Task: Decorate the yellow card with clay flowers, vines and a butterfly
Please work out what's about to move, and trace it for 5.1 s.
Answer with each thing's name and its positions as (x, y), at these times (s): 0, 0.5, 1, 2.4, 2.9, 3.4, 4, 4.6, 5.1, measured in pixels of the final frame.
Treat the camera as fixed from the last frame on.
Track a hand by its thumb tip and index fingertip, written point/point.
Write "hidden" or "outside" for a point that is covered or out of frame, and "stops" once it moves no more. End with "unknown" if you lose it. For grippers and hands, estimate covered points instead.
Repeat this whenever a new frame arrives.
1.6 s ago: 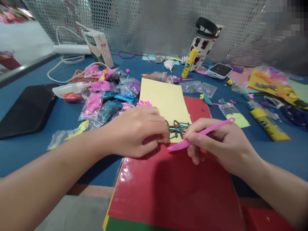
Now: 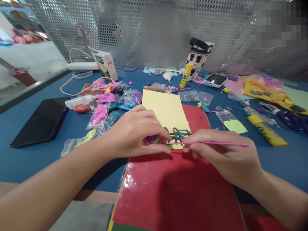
pink plastic sculpting tool: (208, 143) (228, 121) (225, 137) (229, 137) (227, 139) (224, 143) (216, 146) (213, 146) (211, 143)
left hand: (172, 151)/(169, 142) (172, 157)/(174, 160) (175, 166)/(172, 162) (172, 145)/(177, 144) (176, 155)/(170, 148) (172, 147)/(175, 146) (177, 155)/(171, 149) (176, 158)/(171, 148) (173, 144)/(169, 142)
right hand: (188, 143)/(183, 148) (209, 119)/(197, 118) (202, 139)/(199, 143) (206, 140)/(201, 143) (202, 142)/(199, 145) (201, 146)/(198, 150) (196, 150)/(191, 152) (194, 149)/(190, 152) (192, 147)/(190, 153)

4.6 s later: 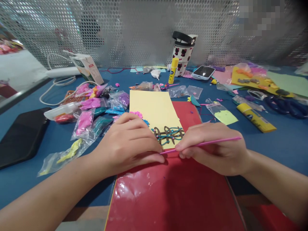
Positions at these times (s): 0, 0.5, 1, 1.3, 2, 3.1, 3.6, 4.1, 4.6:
pink plastic sculpting tool: (201, 144) (199, 141) (191, 146) (191, 147) (198, 158) (198, 156) (197, 155) (230, 100) (208, 120)
left hand: (167, 161)/(161, 151) (163, 146)/(159, 144) (161, 147)/(160, 145) (162, 148)/(160, 145) (162, 149)/(161, 147) (165, 169)/(163, 163) (165, 167)/(165, 172) (159, 156)/(161, 158) (148, 128)/(152, 130)
right hand: (184, 150)/(178, 155) (181, 148)/(180, 154) (177, 151)/(173, 154) (177, 151)/(173, 155) (181, 167)/(177, 171) (181, 166)/(178, 171) (180, 163)/(176, 169) (211, 106)/(205, 122) (189, 115)/(182, 114)

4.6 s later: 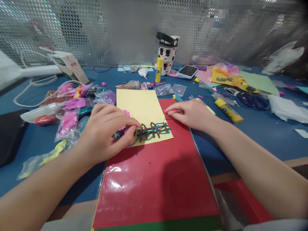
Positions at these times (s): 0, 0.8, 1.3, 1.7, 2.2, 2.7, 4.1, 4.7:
pink plastic sculpting tool: (182, 114) (167, 134) (165, 138) (176, 106) (171, 135) (167, 144) (187, 133) (188, 135)
left hand: (132, 125)/(137, 127) (147, 140)/(148, 136) (140, 138)/(140, 141) (135, 131)/(137, 136) (140, 135)/(140, 139) (141, 136)/(142, 141) stops
right hand: (173, 112)/(167, 112) (153, 140)/(150, 142) (157, 139)/(149, 139) (171, 108)/(171, 107) (158, 131)/(150, 130) (158, 133)/(156, 136) (162, 141)/(155, 139) (163, 143)/(156, 139)

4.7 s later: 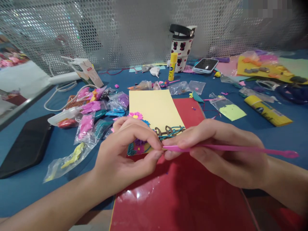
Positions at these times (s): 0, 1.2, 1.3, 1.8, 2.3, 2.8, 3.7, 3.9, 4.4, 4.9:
pink plastic sculpting tool: (227, 148) (236, 143) (237, 142) (238, 140) (235, 153) (236, 153) (232, 149) (239, 137) (196, 149) (197, 157)
left hand: (161, 146)/(159, 151) (161, 147)/(160, 147) (161, 147)/(165, 146) (163, 150)/(166, 152) (169, 155)/(167, 155) (171, 156)/(169, 155) (167, 155)/(170, 149) (162, 147)/(169, 145) (151, 126)/(157, 126) (150, 125)/(156, 127)
right hand: (187, 154)/(180, 151) (194, 145)/(187, 148) (194, 142)/(188, 146) (193, 142)/(188, 144) (196, 159)/(184, 160) (191, 159)/(180, 160) (190, 153)/(180, 154) (197, 144)/(190, 146) (175, 156)/(168, 159) (175, 158)/(165, 159)

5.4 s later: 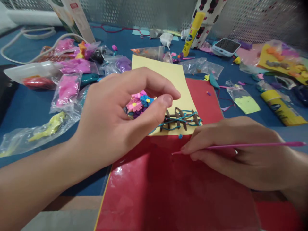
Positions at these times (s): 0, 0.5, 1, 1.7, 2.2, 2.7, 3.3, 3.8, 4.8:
pink plastic sculpting tool: (238, 146) (236, 153) (234, 156) (256, 102) (219, 95) (218, 100) (226, 93) (219, 98) (221, 97)
left hand: (168, 95)/(175, 100) (166, 102)/(174, 98) (166, 98)/(174, 95) (147, 92)/(166, 93) (152, 100)/(165, 103) (153, 103)/(164, 104) (151, 106)/(165, 104) (147, 108)/(163, 104) (149, 108)/(166, 104)
right hand: (193, 151)/(183, 159) (196, 158)/(188, 167) (196, 161)/(187, 169) (204, 110)/(196, 113) (188, 101)/(183, 107) (188, 105)/(182, 109) (194, 100)/(187, 105) (190, 104)/(184, 108) (190, 103)/(184, 107)

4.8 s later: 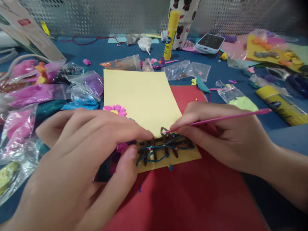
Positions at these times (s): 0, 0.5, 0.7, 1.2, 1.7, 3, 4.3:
pink plastic sculpting tool: (217, 119) (217, 119) (218, 119) (224, 114) (228, 84) hidden hidden
right hand: (180, 127)/(172, 133) (179, 128)/(172, 135) (179, 128)/(173, 133) (182, 122)/(175, 128) (200, 87)/(191, 90) (196, 103)/(180, 110) unknown

